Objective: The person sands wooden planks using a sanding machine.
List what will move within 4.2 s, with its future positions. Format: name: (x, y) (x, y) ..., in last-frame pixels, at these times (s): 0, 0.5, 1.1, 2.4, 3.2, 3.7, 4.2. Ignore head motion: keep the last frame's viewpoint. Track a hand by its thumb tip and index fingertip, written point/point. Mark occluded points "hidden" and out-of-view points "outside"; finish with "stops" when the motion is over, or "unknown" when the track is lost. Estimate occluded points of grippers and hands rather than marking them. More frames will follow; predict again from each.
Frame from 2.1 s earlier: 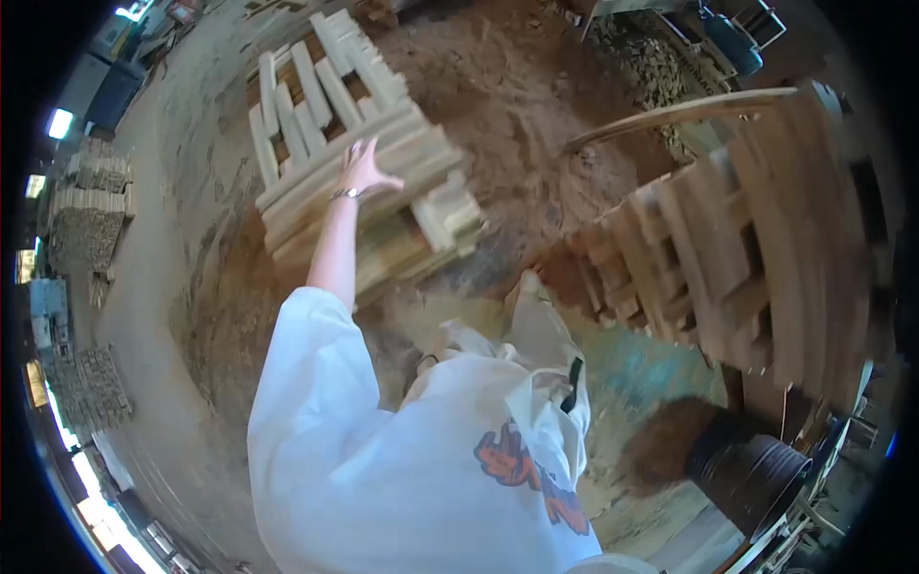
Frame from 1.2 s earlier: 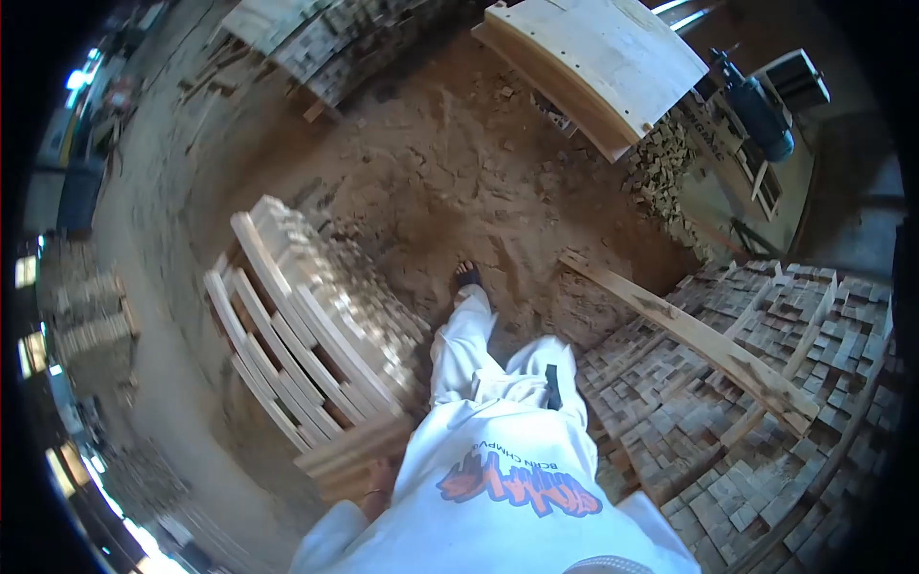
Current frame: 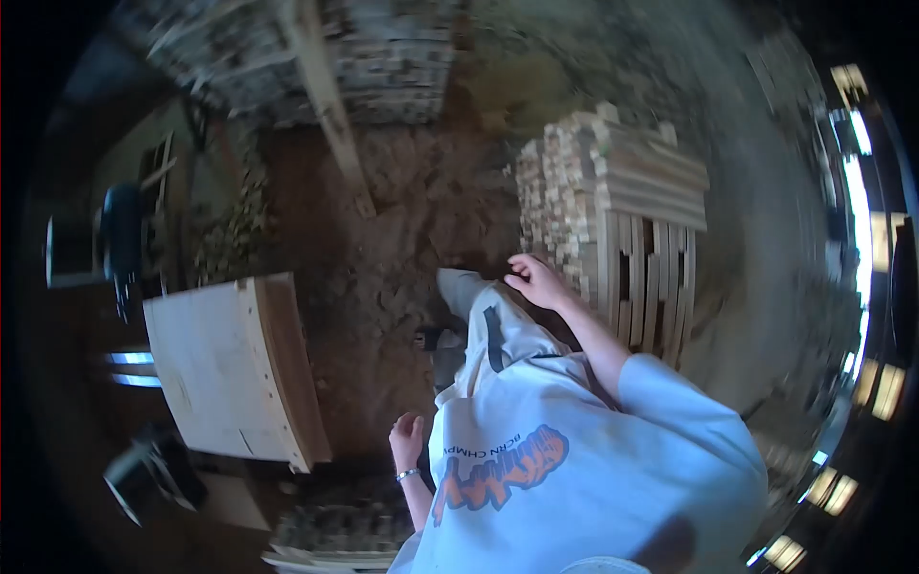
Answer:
bundle of wooden planks: (650, 175) (650, 175) (654, 204) (332, 439) (252, 503) (213, 383) (242, 360)
bundle of wooden planks: (652, 205) (652, 205) (654, 229) (536, 267) (244, 378) (258, 373) (277, 363)
left hand: (418, 420)/(410, 415) (558, 257)/(552, 216) (632, 215)/(632, 176) (399, 483)/(336, 484) (295, 532)/(264, 548) (218, 401)/(192, 397) (290, 467)/(293, 462)
right hand: (508, 277)/(513, 263) (639, 337)/(643, 338) (669, 234)/(671, 186) (575, 319)/(535, 238) (248, 382)/(207, 407) (207, 334)/(196, 320) (237, 267)/(247, 267)

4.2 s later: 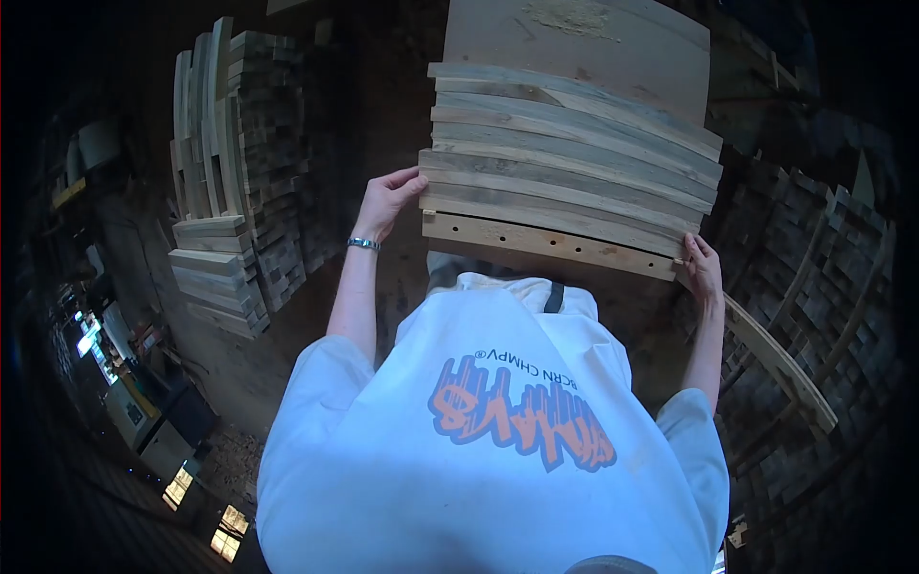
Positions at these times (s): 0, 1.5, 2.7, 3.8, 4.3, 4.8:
bundle of wooden planks: (574, 125) (581, 120) (577, 116) (593, 3) outside outside
bundle of wooden planks: (563, 194) (568, 191) (566, 186) (585, 76) outside outside
wooden sliding machine table: (572, 115) (572, 115) (572, 115) (588, 5) outside outside
left hand: (422, 179)/(422, 169) (420, 114)/(427, 110) (430, 87)/(435, 85) (610, 2)/outside outside outside
right hand: (688, 237)/(679, 233) (704, 170)/(694, 171) (714, 141)/(702, 134) (554, 98)/(586, 69) outside outside

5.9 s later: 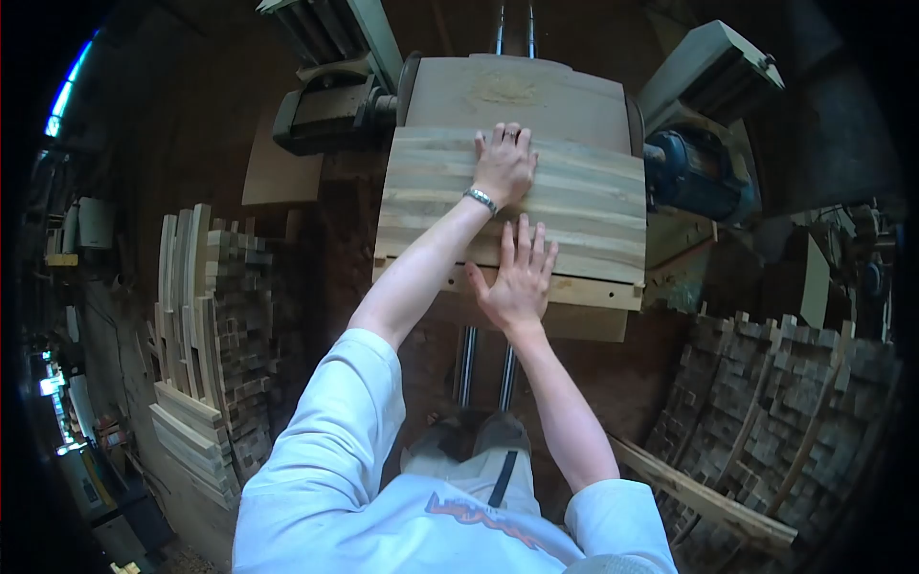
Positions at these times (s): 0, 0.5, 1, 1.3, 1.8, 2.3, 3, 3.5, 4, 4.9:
bundle of wooden planks: (517, 172) (497, 353) (486, 388) (481, 395) (266, 511) (208, 519) (194, 476) stops
bundle of wooden planks: (511, 241) (483, 424) (460, 490) (482, 477) (419, 439) (176, 426) (168, 423) (185, 406) (212, 552) (212, 552)
wooden sliding machine table: (514, 166) (497, 329) (491, 361) stops
left hand: (534, 155)/(528, 133) (514, 395)/(525, 350) (474, 437)/(509, 377) (479, 442)/(498, 363) (269, 552)/(243, 499) (211, 541)/(207, 530) (189, 468)/(185, 491) (186, 475)/(198, 481) outside outside
right hand: (471, 265)/(513, 223) (561, 404)/(603, 389) (515, 460)/(539, 435) (500, 479)/(515, 436) (445, 479)/(438, 433) (187, 434)/(182, 396) (183, 428)/(174, 395) (189, 407)/(183, 375) outside outside

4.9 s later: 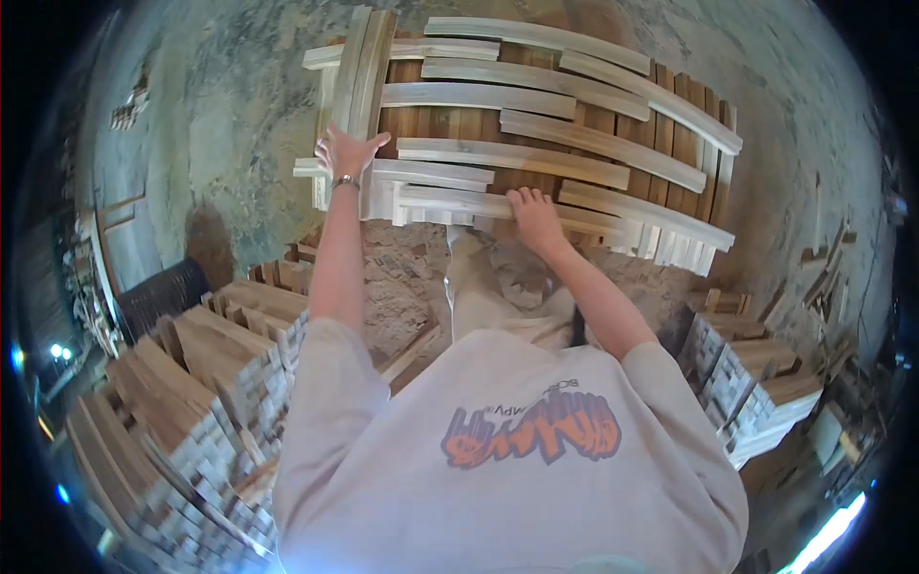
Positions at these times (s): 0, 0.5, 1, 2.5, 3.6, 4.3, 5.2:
bundle of wooden planks: (355, 103) (368, 173) (390, 184) (331, 290) (457, 293) (656, 437) (508, 505)
bundle of wooden planks: (510, 211) (609, 245) (622, 242) (499, 174) (597, 462) (533, 536) (511, 489)
left hand: (383, 142)/(329, 125) (339, 211)/(322, 164) (355, 207)/(368, 149) (314, 350)/(309, 294) (403, 372)/(435, 301) (651, 483)/(661, 453) (517, 517)/(498, 530)
right hand: (519, 223)/(514, 194) (632, 261)/(626, 234) (641, 266)/(644, 220) (503, 223)/(523, 148) (562, 463)/(616, 457) (514, 527)/(514, 544) (428, 504)/(422, 493)

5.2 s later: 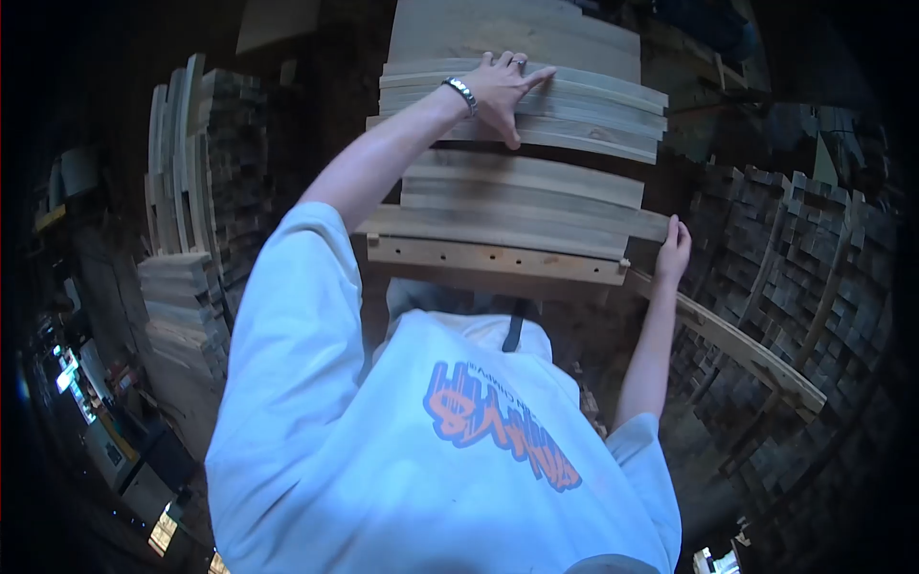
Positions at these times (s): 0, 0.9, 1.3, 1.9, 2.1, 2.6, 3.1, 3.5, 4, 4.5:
left hand: (504, 140)/(549, 73) (363, 210)/(366, 200) (369, 192)/(370, 187) (365, 170)/(367, 165) (363, 167)/(372, 161) (365, 147)/(371, 141) (365, 113)/(372, 112) (369, 101)/(382, 101) (368, 81)/(376, 86) (373, 79)/(382, 78)
right hand: (675, 216)/(674, 222) (631, 235)/(622, 233) (634, 228)/(628, 227) (639, 198)/(630, 195) (637, 197)/(628, 191) (647, 170)/(635, 168) (647, 152)/(639, 154) (646, 154)/(636, 157) (648, 118)/(637, 123) (647, 130)/(637, 133)

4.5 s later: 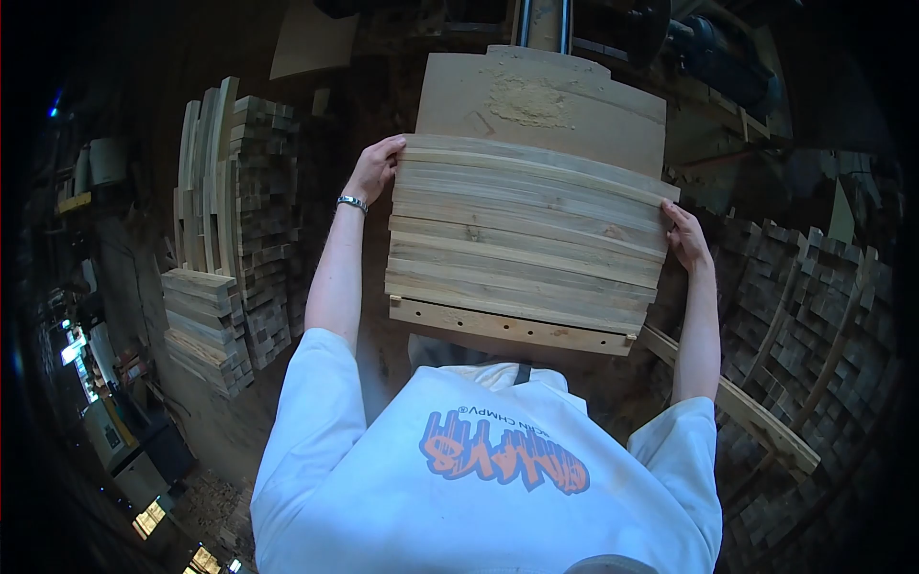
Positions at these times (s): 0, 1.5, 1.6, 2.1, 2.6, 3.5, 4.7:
bundle of wooden planks: (534, 189) (541, 164) (544, 136) (562, 9) outside outside (543, 136)
bundle of wooden planks: (523, 268) (524, 251) (529, 221) (557, 54) (552, 25) outside (528, 220)
wooden sliding machine table: (534, 184) (545, 156) (547, 133) (558, 17) outside outside (542, 136)
left hand: (402, 140)/(411, 137) (559, 159)/(552, 126) (560, 131)/(553, 103) outside outside outside (568, 140)/(569, 105)
right hand: (665, 204)/(656, 203) (500, 280)/(525, 260) (505, 250)/(531, 229) (531, 63)/(554, 48) (536, 28)/(555, 13) outside (500, 249)/(544, 216)

